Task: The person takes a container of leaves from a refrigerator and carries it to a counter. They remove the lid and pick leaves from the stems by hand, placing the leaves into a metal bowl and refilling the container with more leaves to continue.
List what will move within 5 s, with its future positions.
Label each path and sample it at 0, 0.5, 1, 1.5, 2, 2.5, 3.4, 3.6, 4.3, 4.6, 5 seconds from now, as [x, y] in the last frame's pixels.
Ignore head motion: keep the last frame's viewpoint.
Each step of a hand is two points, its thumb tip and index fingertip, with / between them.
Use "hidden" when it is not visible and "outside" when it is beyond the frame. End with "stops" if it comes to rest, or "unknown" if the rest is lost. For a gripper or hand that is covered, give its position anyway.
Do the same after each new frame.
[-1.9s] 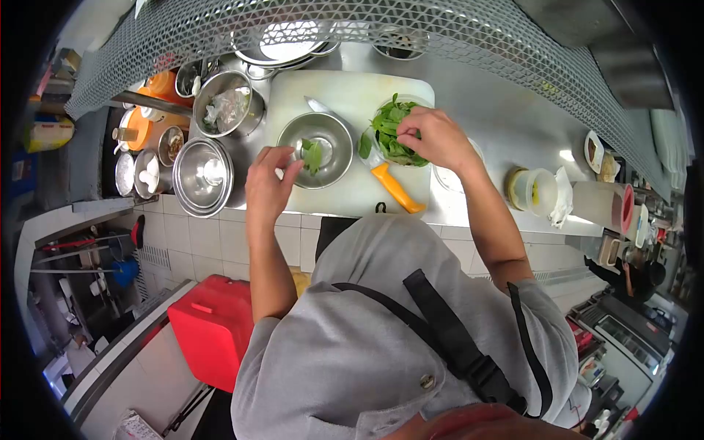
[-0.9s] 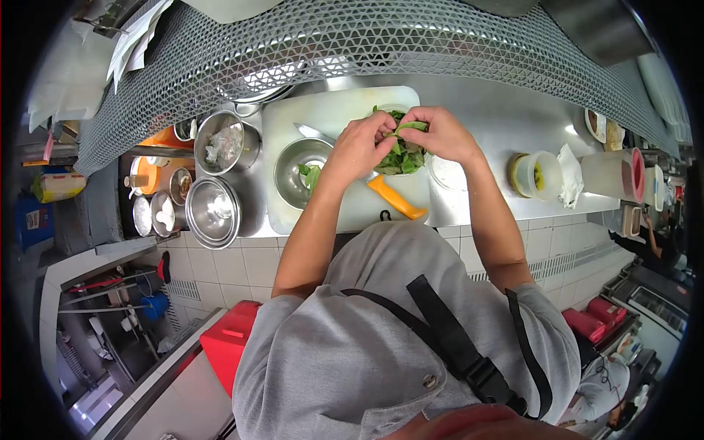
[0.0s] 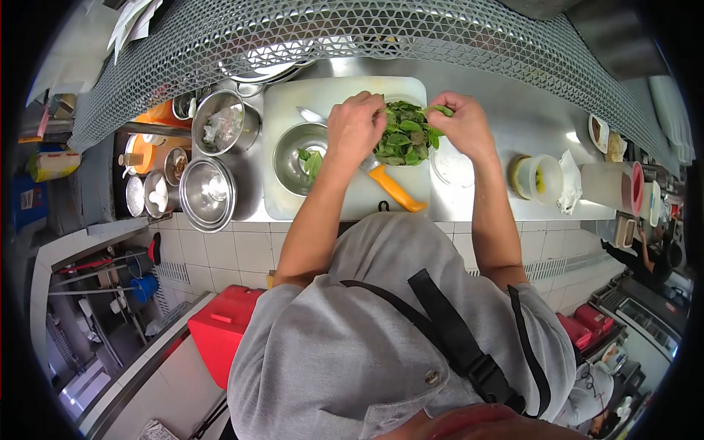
left hand: [383, 114]/[383, 108] [364, 143]/[363, 133] [277, 160]/[273, 145] [289, 157]/[290, 148] [341, 139]/[340, 129] [389, 135]/[378, 121] [385, 127]/[383, 121] [370, 131]/[366, 125] [322, 152]/[321, 141] [352, 136]/[345, 130] [348, 129]/[344, 126]
right hand: [428, 112]/[428, 112] [380, 148]/[382, 136] [380, 147]/[381, 114] [389, 137]/[381, 111] [412, 118]/[408, 100] [428, 125]/[426, 108] [404, 141]/[397, 116] [410, 129]/[413, 120] [390, 140]/[384, 115] [394, 134]/[393, 98] [405, 134]/[405, 105]

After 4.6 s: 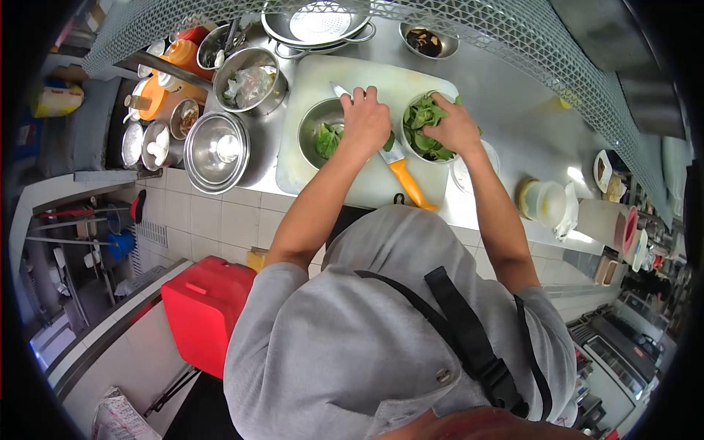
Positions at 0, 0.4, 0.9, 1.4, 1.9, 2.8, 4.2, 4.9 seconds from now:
bunch of green basil leaves: [430, 128] [443, 123] [440, 123] [433, 124] [435, 129] [431, 121] [437, 126] [437, 126]
single dark green basil leaf: [389, 142] [389, 128] [332, 135] [335, 138] hidden hidden hidden hidden
left hand: [385, 122]/[379, 115] [383, 115]/[380, 111] [327, 135]/[324, 134] [333, 135]/[334, 122] [418, 121]/[426, 106] [424, 141]/[417, 129] [394, 120]/[394, 121] [338, 107]/[334, 99]
right hand: [427, 129]/[433, 96] [443, 131]/[446, 105] [450, 130]/[450, 105] [462, 135]/[459, 107] [460, 139]/[447, 116] [446, 139]/[447, 129] [430, 132]/[430, 119] [398, 163]/[397, 157]

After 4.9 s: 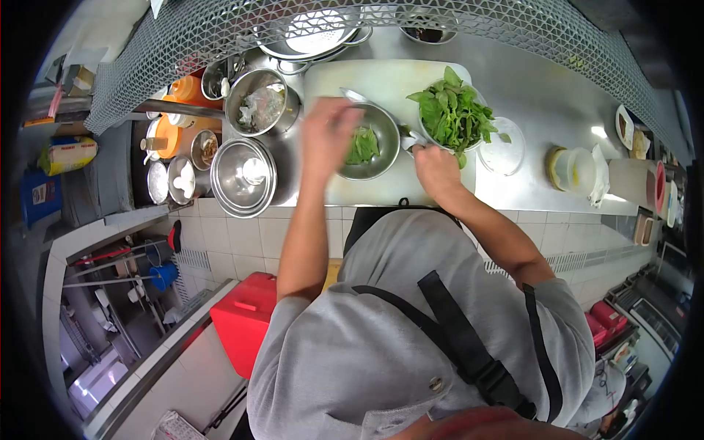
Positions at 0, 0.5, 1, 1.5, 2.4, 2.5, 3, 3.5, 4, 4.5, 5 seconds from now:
left hand: [353, 114]/[347, 106] [397, 124]/[401, 121] [325, 91]/[322, 85] [244, 124]/[240, 114] [427, 96]/[420, 90] [423, 97]/[414, 89] [358, 128]/[349, 107] [415, 112]/[416, 99] [439, 114]/[439, 106] [441, 122]/[437, 114] [467, 114]/[459, 88]
right hand: [424, 156]/[422, 151] [430, 167]/[429, 163] [412, 141]/[414, 140] [331, 99]/[329, 93] [478, 150]/[488, 145] [474, 140]/[482, 136] [434, 99]/[433, 92] [488, 118]/[488, 111] [498, 118]/[489, 110] [450, 89]/[452, 81] [486, 83]/[482, 85]

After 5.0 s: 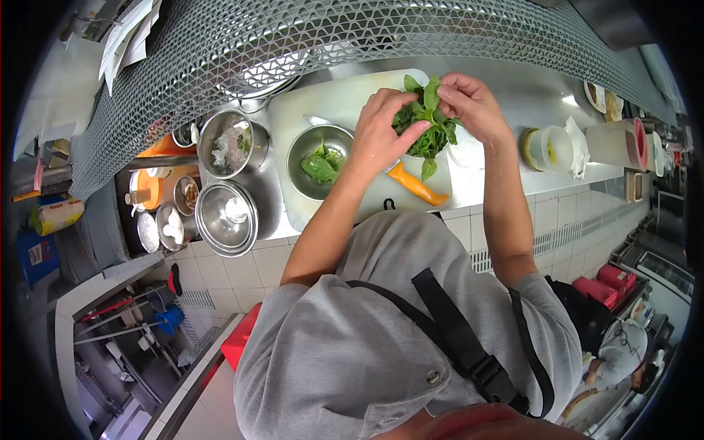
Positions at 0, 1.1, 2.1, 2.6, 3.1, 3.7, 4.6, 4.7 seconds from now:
clear round plastic container: [421, 128] [421, 128] [421, 128] [421, 128] [419, 125] [484, 134] [507, 147] [508, 148]
round clear plastic lid: [468, 147] [468, 147] [468, 147] [468, 147] [474, 133] [508, 105] [504, 100] [504, 100]
bunch of green basil leaves: [426, 122] [426, 122] [426, 122] [426, 122] [426, 122] [489, 128] [518, 117] [519, 116]
small basil sprig: [430, 97] [398, 135] [265, 174] [239, 151] [239, 151] hidden hidden hidden
left hand: [425, 122]/[414, 97] [388, 120]/[399, 117] [260, 182]/[256, 178] [297, 134]/[288, 116] [394, 116]/[381, 119] [475, 101]/[456, 99] [505, 137]/[486, 123] [503, 137]/[484, 125]
right hand: [439, 87]/[435, 89] [414, 125]/[403, 112] [318, 150]/[315, 142] [443, 142]/[442, 140] [481, 165]/[484, 158] [523, 137]/[526, 129] [529, 140]/[515, 139] [531, 143]/[518, 141]

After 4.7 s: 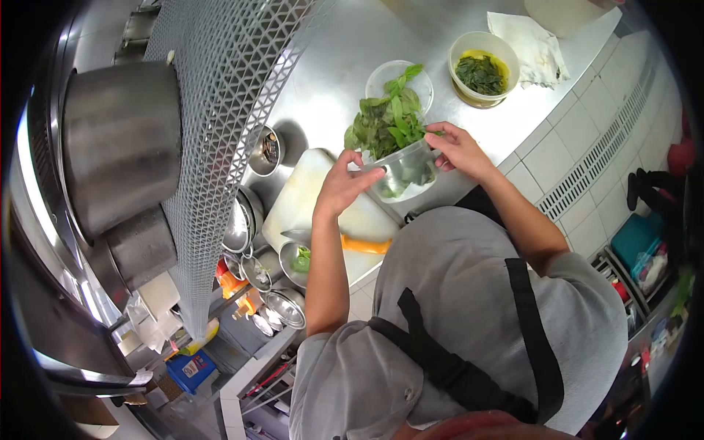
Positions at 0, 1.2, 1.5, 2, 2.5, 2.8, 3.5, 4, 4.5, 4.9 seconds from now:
clear round plastic container: [400, 169] [357, 189] [363, 183] [352, 188] [353, 182] [357, 185] [355, 181] [353, 179] [346, 183] [349, 186]
bunch of green basil leaves: [388, 122] [371, 125] [381, 128] [381, 128] [381, 128] [381, 128] [397, 134] [410, 122] stops
left hand: [380, 170]/[366, 166] [355, 227]/[339, 215] [359, 223]/[346, 211] [352, 224]/[337, 216] [353, 220]/[340, 213] [356, 225]/[343, 220] unknown
right hand: [426, 135]/[426, 133] [413, 145]/[383, 122] [373, 189]/[348, 181] [380, 171]/[359, 162] [377, 182]/[350, 167] [370, 189]/[349, 180] [406, 153]/[382, 139] [351, 196]/[325, 174] [354, 196]/[339, 188] [347, 174]/[337, 166]

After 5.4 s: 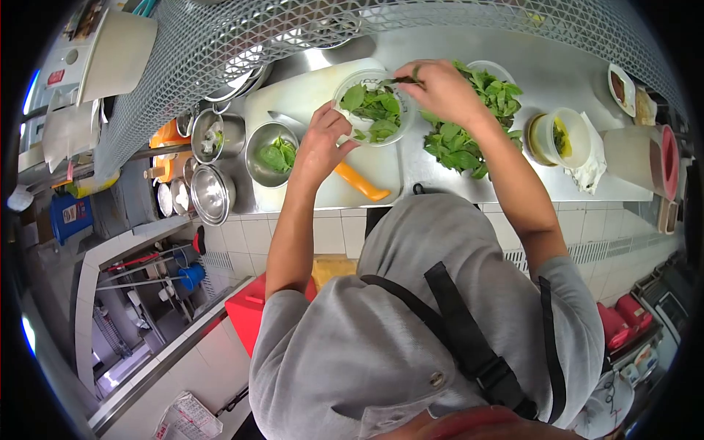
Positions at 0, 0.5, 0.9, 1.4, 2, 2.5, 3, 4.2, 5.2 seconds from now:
large green basil leaf: hidden [353, 103] [344, 102] [275, 156] hidden hidden hidden hidden hidden
light green basil leaf: hidden hidden hidden hidden [438, 112] [253, 156] [270, 165] hidden hidden
left hand: [355, 144]/[347, 131] [348, 113]/[339, 109] [330, 113]/[328, 110] [250, 159]/[238, 152] [431, 112]/[426, 98] [247, 156]/[244, 156] [438, 129]/[442, 120] [285, 136]/[279, 131] [455, 150]/[452, 146]
right hand: [405, 83]/[402, 73] [499, 123]/[498, 103] [470, 111]/[469, 100] [444, 110]/[445, 103] [483, 122]/[488, 121] [503, 127]/[504, 117] [483, 116]/[479, 105] [503, 133]/[503, 126] [480, 167]/[486, 163]

